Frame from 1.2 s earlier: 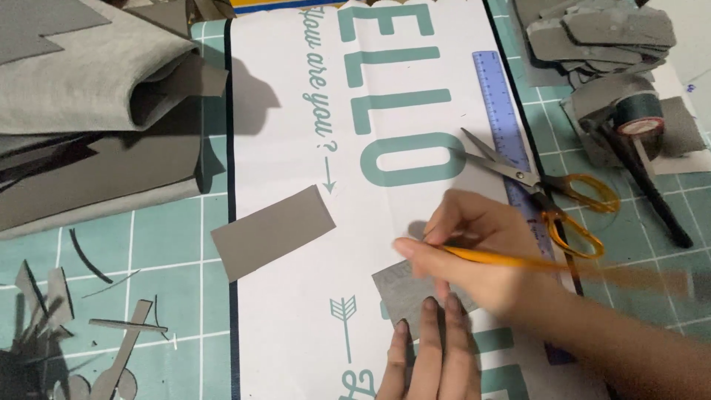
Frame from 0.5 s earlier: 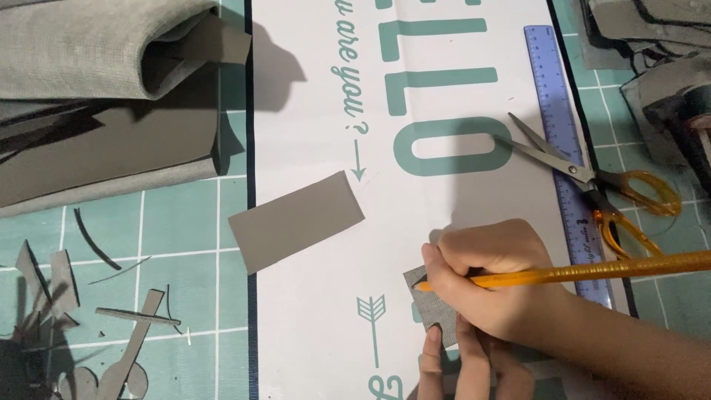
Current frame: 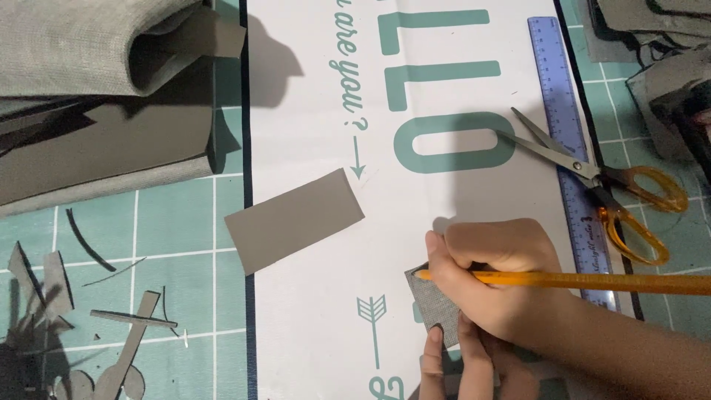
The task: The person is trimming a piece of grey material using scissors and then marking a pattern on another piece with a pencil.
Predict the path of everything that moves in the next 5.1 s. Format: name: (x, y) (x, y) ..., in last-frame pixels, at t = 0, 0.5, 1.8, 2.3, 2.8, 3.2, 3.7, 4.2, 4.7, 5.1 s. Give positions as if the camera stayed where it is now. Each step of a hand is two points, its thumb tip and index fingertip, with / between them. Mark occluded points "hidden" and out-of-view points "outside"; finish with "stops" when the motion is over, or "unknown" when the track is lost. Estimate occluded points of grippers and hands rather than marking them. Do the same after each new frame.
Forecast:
orange-yellow pencil: (572, 281) (573, 285) (570, 280) (574, 279) (610, 230) (591, 310) (574, 321) (577, 316) (581, 307) (600, 283)
left hand: (481, 325)/(478, 316) (483, 329)/(480, 322) (485, 324)/(485, 325) (480, 325)/(468, 321) (493, 328)/(474, 306) (498, 316)/(474, 309) (484, 316)/(466, 295) (488, 316)/(469, 294) (499, 316)/(473, 319) (503, 321)/(473, 323)
right hand: (430, 239)/(490, 281) (431, 243)/(492, 287) (444, 245)/(500, 285) (443, 235)/(495, 283) (477, 230)/(500, 221) (458, 264)/(523, 304) (452, 264)/(518, 300) (458, 268)/(515, 305) (464, 258)/(521, 294) (483, 242)/(539, 278)

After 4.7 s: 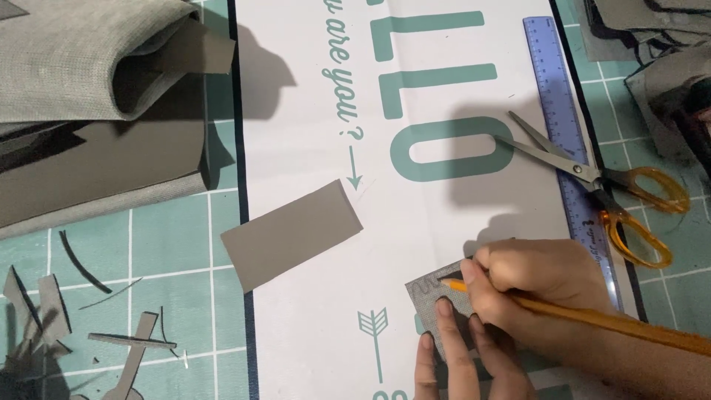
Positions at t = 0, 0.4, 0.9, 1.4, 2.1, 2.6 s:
orange-yellow pencil: (587, 318) (605, 294) (595, 320) (597, 326) (607, 302) (623, 310)
left hand: (502, 323)/(476, 328) (507, 329)/(476, 333) (505, 326)/(478, 330) (504, 323)/(479, 331) (509, 337)/(488, 332) (502, 338)/(473, 293)
right hand: (465, 267)/(524, 304) (484, 252)/(543, 289) (465, 263)/(531, 298) (472, 271)/(533, 311) (481, 253)/(538, 294) (475, 261)/(537, 299)

